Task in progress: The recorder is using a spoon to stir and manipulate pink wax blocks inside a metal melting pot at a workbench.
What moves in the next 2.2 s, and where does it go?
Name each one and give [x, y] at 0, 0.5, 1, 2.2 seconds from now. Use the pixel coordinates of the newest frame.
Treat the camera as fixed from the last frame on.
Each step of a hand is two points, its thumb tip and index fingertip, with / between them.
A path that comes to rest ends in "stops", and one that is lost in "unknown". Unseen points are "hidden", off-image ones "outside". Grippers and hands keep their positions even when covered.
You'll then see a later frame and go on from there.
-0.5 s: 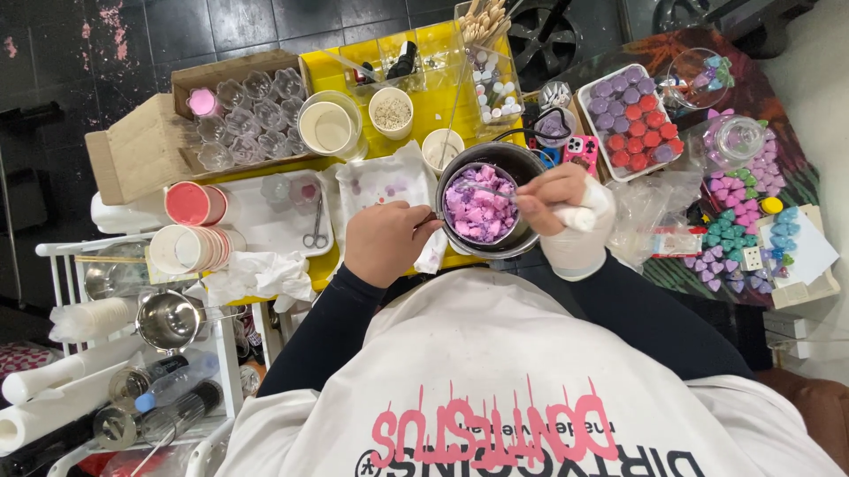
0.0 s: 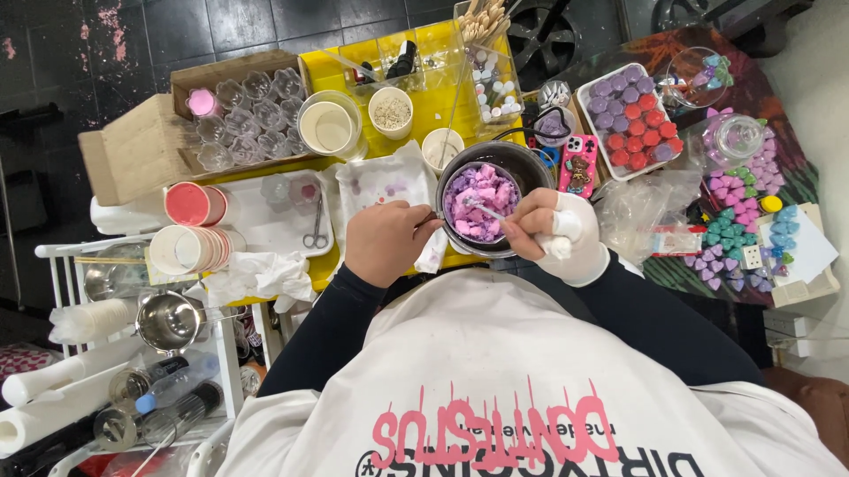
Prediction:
metal spoon: [486, 209] [483, 193] hidden [497, 168]
right hand: [502, 223]/[520, 232] [494, 198]/[519, 208] [461, 173]/[488, 181] [493, 180]/[519, 189]

